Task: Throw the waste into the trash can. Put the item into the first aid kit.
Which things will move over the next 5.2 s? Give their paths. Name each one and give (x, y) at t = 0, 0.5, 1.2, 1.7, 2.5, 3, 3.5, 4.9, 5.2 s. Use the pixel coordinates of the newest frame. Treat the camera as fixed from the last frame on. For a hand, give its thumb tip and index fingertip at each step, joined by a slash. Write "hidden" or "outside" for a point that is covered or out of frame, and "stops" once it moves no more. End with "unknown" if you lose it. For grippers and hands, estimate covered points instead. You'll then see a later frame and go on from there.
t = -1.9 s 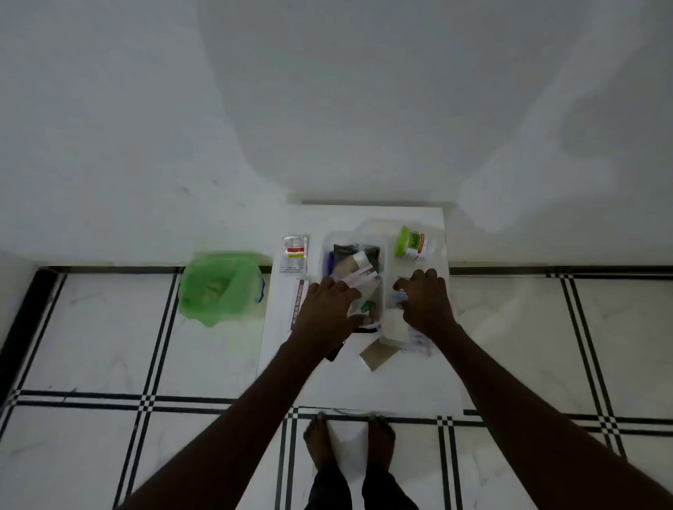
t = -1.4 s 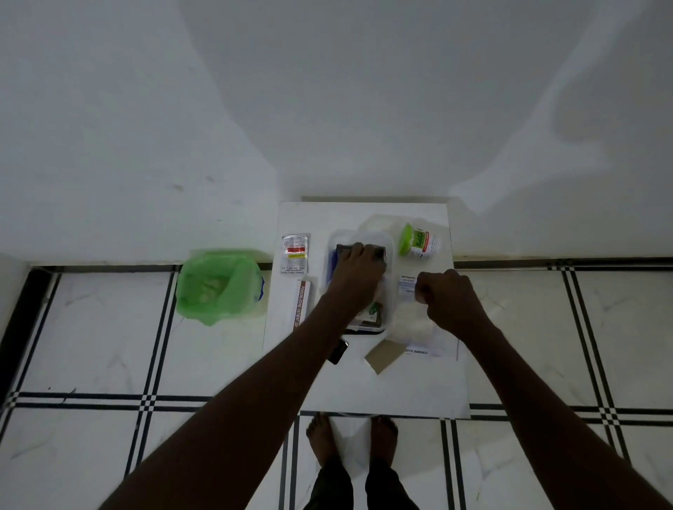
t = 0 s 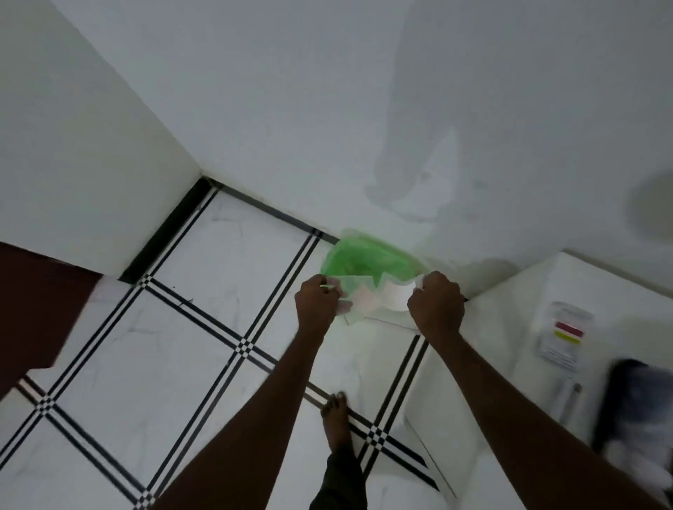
translucent wrapper scrap: (355, 294) (355, 268) hidden hidden hidden hidden hidden hidden hidden
white paper wrapper scrap: (397, 294) (371, 274) (371, 274) hidden hidden hidden hidden hidden hidden
tan bandage roll: outside outside outside outside (664, 457) (635, 425) stops
small dark bottle: (539, 474) (539, 474) (539, 474) (546, 476) (559, 478) (669, 414) outside outside outside
left hand: (338, 298)/(339, 289) (344, 284)/(346, 283) (525, 310)/(545, 313) outside outside/(586, 495) outside outside outside (659, 391)/outside
right hand: (420, 295)/(425, 291) (369, 287)/(369, 288) (603, 318)/(578, 311) outside outside outside outside outside outside

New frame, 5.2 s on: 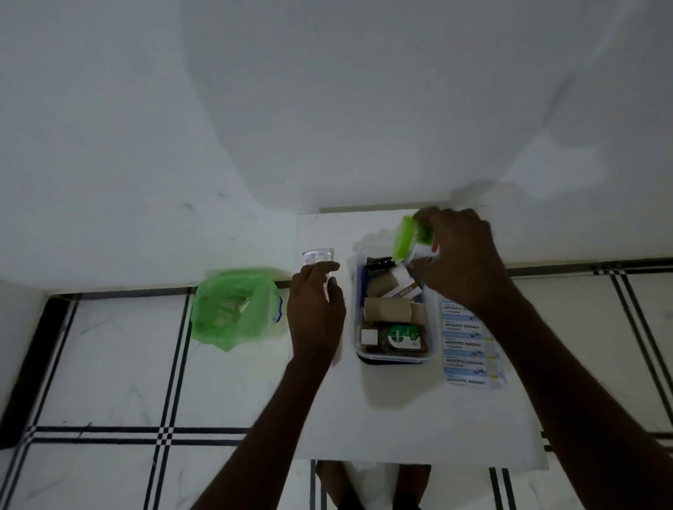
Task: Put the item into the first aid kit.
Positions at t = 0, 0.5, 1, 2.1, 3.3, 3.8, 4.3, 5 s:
white jar with green lid: (417, 242) (386, 277) (384, 278) (388, 277) (388, 277) (388, 277) (388, 277) hidden
long white ointment box: (327, 334) (327, 334) (328, 306) (424, 295) (420, 285) stops
silver pill strip: (318, 261) (318, 261) (318, 261) (318, 261) (319, 268) (319, 275) (391, 312) hidden
sheet of adhesive bandages: (469, 343) (469, 343) (469, 343) (469, 343) (469, 343) (457, 334) (460, 339) (392, 304)
left hand: (329, 281)/(336, 265) (328, 281)/(305, 264) (332, 308)/(312, 295) (375, 287)/(378, 271) (320, 275)/(312, 260) (324, 286)/(308, 274) (384, 305)/(377, 303) (372, 292)/(362, 282)
right hand: (415, 263)/(420, 223) (382, 291)/(383, 252) (379, 290)/(386, 255) (419, 263)/(442, 267) (454, 309)/(480, 293) (442, 333)/(497, 301) (465, 328)/(485, 320) (408, 274)/(417, 271)

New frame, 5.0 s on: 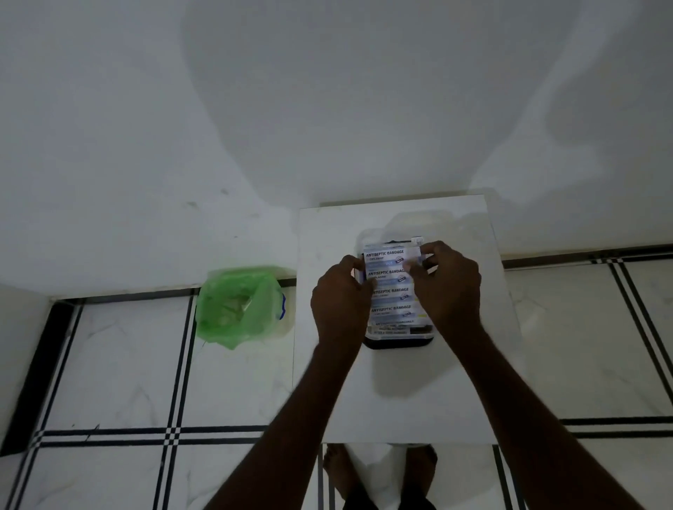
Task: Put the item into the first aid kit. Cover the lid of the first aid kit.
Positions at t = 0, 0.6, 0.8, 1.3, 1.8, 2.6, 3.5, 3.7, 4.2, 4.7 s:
clear plastic first aid box: (397, 288) (397, 284) (390, 279) (386, 277) (367, 300) hidden hidden hidden hidden hidden
dark lid with first aid label: (397, 344) (396, 343) (398, 341) (447, 225) (408, 269) (394, 271) (397, 269) (396, 269) (395, 272) (394, 278)
left hand: (375, 277)/(365, 268) (356, 274)/(355, 273) (346, 272)/(347, 271) (359, 275)/(355, 275) (362, 262)/(352, 259) (361, 251)/(349, 256) (361, 241)/(361, 240) (361, 227)/(359, 238) (357, 229)/(355, 241) (365, 309)/(363, 316)
right hand: (408, 259)/(417, 256) (440, 309)/(439, 304) (432, 304)/(433, 306) (437, 255)/(448, 236) (373, 289)/(376, 280) (427, 259)/(434, 260) (407, 224)/(415, 233) (408, 223)/(414, 234) (412, 221)/(417, 232) (427, 314)/(429, 320)

